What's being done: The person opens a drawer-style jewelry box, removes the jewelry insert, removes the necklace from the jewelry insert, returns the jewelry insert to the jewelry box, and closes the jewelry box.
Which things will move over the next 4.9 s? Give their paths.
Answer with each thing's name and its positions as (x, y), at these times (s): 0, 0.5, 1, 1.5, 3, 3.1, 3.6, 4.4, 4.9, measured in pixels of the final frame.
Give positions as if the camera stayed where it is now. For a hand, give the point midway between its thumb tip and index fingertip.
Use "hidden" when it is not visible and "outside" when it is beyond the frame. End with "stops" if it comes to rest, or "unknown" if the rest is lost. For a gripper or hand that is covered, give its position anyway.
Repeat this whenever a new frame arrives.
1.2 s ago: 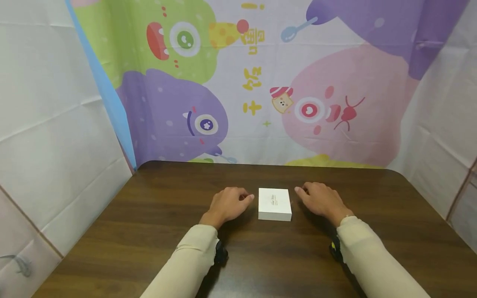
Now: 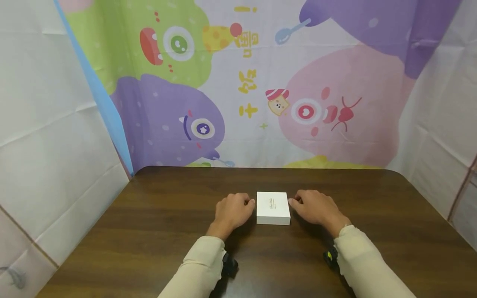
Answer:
left hand: (248, 202) (251, 201) (254, 202) (256, 205) stops

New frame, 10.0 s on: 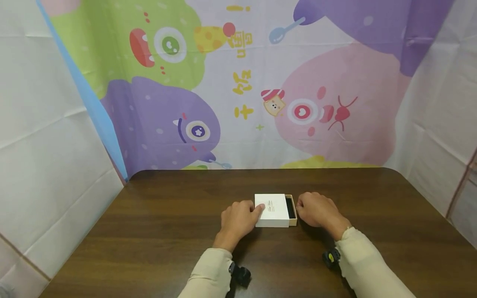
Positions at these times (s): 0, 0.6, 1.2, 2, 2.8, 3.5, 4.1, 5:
right hand: (296, 206) (298, 207) (298, 207) (301, 207) (301, 207) (302, 207) (304, 207) (307, 206)

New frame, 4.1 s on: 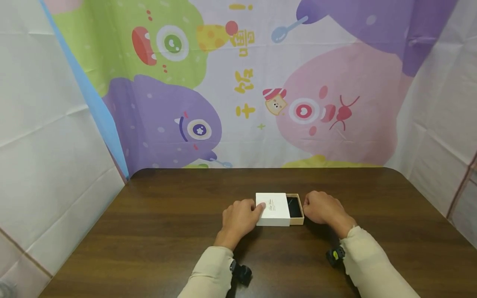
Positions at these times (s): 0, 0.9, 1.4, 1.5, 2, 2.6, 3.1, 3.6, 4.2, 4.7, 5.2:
right hand: (305, 206) (308, 206) (308, 206) (308, 206) (310, 205) (311, 206) (312, 205) (314, 205) (316, 205) stops

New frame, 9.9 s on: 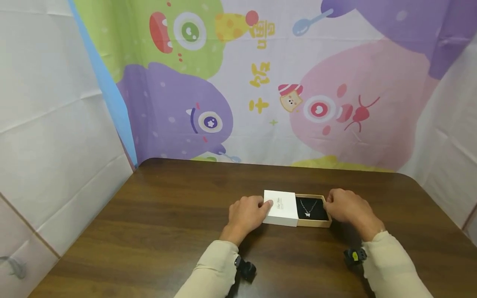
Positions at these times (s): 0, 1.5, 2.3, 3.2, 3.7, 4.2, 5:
left hand: (263, 204) (258, 201) (253, 199) (250, 199) (246, 198) stops
right hand: (323, 203) (313, 210) (313, 210) (312, 212) (312, 211) (312, 208) (313, 202)

